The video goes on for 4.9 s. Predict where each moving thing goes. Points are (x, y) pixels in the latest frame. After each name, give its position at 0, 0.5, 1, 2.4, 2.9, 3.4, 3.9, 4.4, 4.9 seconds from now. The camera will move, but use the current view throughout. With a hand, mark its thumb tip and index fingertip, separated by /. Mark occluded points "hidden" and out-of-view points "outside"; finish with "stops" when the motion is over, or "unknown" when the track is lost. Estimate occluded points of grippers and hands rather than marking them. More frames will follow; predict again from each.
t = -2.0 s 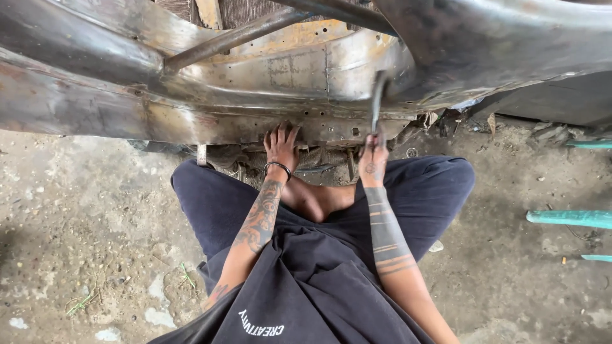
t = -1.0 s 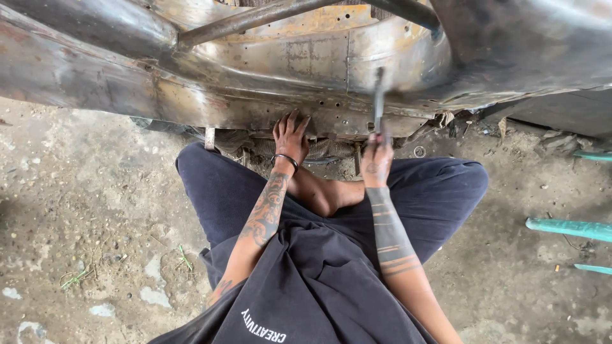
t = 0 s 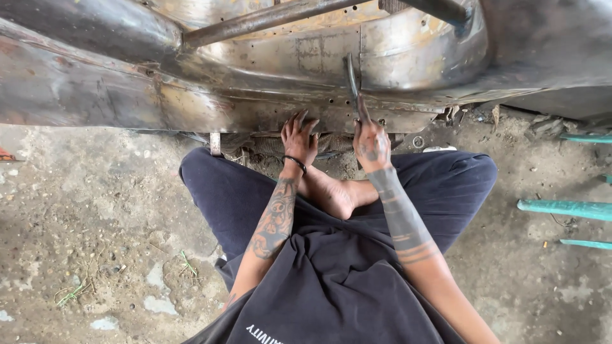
metal wire brush: (355, 88) (350, 65) (346, 49) (351, 59) (346, 45) (348, 69) (347, 81) (345, 63) (348, 41)
left hand: (316, 137)/(318, 121) (309, 135)/(315, 121) (310, 131)/(312, 117) (305, 130)/(311, 120) (307, 133)/(310, 122) (311, 131)/(313, 118) (314, 134)/(313, 122) stops
right hand: (350, 112)/(355, 115) (351, 92)/(355, 78) (349, 80)/(351, 53) (349, 89)/(355, 65) (350, 79)/(356, 50) (340, 93)/(344, 98) (346, 110)/(351, 88) (346, 91)/(350, 68) (345, 71)/(353, 49)

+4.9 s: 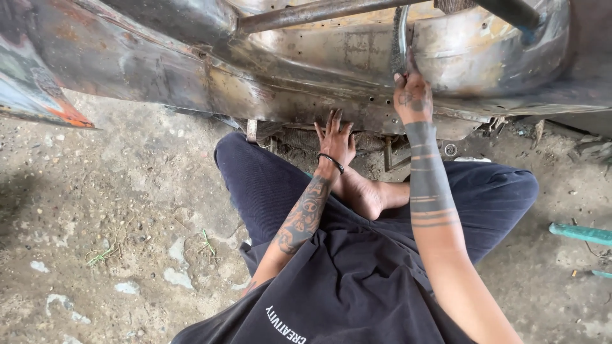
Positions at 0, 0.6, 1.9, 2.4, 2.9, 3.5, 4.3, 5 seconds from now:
metal wire brush: (403, 44) (409, 42) (411, 46) (402, 60) (388, 82) (407, 92) (411, 62) (403, 51)
left hand: (351, 136)/(351, 124) (350, 140)/(351, 123) (348, 142)/(349, 122) (348, 144)/(348, 123) (348, 147)/(347, 124) (349, 153)/(349, 131) (346, 152)/(346, 129) (345, 150)/(345, 128)
right hand: (396, 74)/(406, 52) (406, 75)/(419, 45) (402, 77)/(416, 54) (391, 83)/(394, 82) (384, 116)/(389, 109) (395, 124)/(407, 112) (399, 93)/(407, 84) (390, 88)/(402, 75)

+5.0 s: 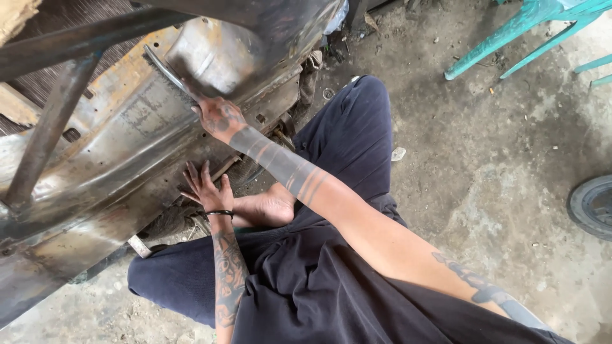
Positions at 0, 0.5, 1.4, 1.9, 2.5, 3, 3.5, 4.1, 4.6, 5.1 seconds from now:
metal wire brush: (172, 76) (192, 92) (178, 80) (179, 88) (220, 126) (225, 138) (247, 137) (244, 141) (243, 149) (245, 150)
right hand: (197, 109)/(194, 92) (207, 121)/(206, 105) (201, 117)/(197, 96) (202, 117)/(197, 100) (238, 144)/(241, 135) (244, 155)/(244, 150) (265, 156)/(265, 144) (264, 157)/(261, 147) (265, 164)/(263, 148) (264, 164)/(265, 151)

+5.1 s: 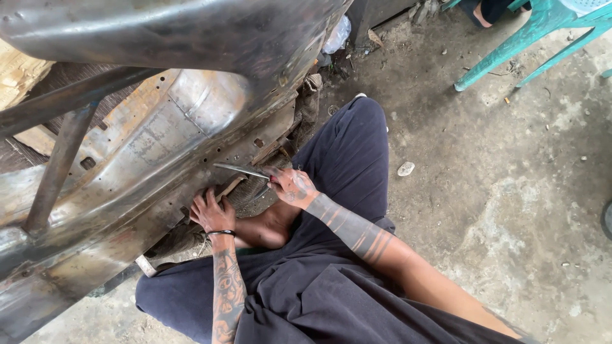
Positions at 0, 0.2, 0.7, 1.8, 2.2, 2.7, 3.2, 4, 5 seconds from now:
metal wire brush: (245, 170) (246, 167) (243, 163) (237, 161) (243, 171) (238, 164) (241, 151) (257, 129) (247, 139)
left hand: (225, 198)/(214, 188) (225, 198)/(213, 188) (225, 197)/(210, 189) (225, 200)/(205, 191) (225, 200)/(204, 190) (225, 198)/(203, 191) (224, 199)/(204, 191) (219, 199)/(199, 191) (219, 201)/(199, 193)
right hand: (264, 183)/(265, 171) (263, 181)/(265, 166) (263, 183)/(263, 170) (265, 182)/(259, 160) (262, 187)/(260, 166) (260, 183)/(258, 161) (264, 169)/(263, 149) (267, 160)/(271, 138) (260, 164)/(266, 137)

